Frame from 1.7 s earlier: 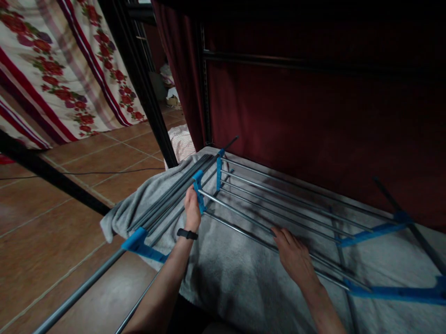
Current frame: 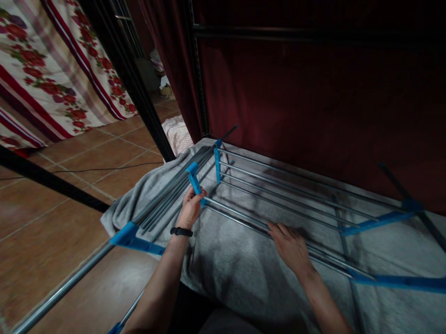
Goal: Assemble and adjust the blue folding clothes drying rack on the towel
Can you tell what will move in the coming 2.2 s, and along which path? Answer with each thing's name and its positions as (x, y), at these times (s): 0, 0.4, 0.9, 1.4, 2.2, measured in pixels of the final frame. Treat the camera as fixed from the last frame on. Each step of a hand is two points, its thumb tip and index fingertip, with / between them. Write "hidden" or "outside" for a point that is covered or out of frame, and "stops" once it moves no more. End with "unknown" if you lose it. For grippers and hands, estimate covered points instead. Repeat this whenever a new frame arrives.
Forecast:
right hand: (272, 233)/(268, 226) (272, 233)/(267, 227) (271, 233)/(267, 227) (271, 233)/(266, 227) (296, 245)/(295, 241)

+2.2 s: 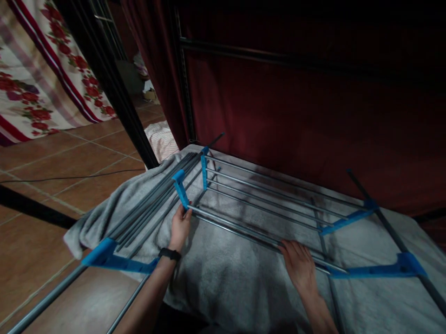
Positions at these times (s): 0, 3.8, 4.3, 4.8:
silver metal rod: (261, 237) (256, 231) stops
left hand: (194, 208)/(191, 203) (228, 227)/(233, 227) (229, 225)/(232, 225) (228, 229)/(233, 225)

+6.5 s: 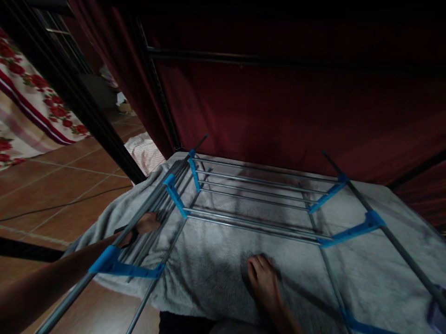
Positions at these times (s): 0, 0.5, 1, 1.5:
silver metal rod: hidden hidden (218, 109) (249, 212)

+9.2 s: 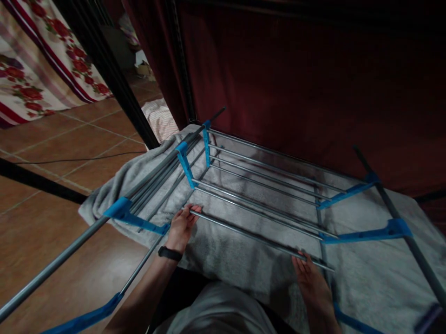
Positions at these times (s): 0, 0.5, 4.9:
silver metal rod: (254, 237) (257, 237) (264, 201)
left hand: (189, 209)/(191, 206) (190, 207)/(189, 210) (186, 170)/(190, 166)
right hand: (299, 259)/(298, 253) (312, 257)/(311, 257) (333, 227)/(332, 226)

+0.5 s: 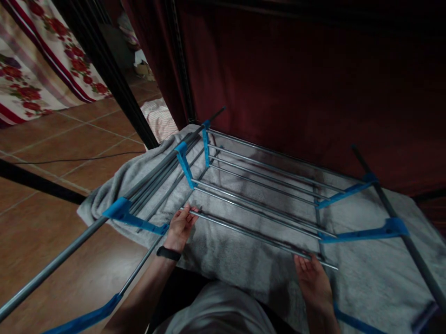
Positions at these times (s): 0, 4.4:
silver metal rod: (256, 238) (262, 201)
left hand: (189, 208)/(188, 210) (185, 170)/(189, 167)
right hand: (310, 257)/(309, 257) (331, 227)/(330, 226)

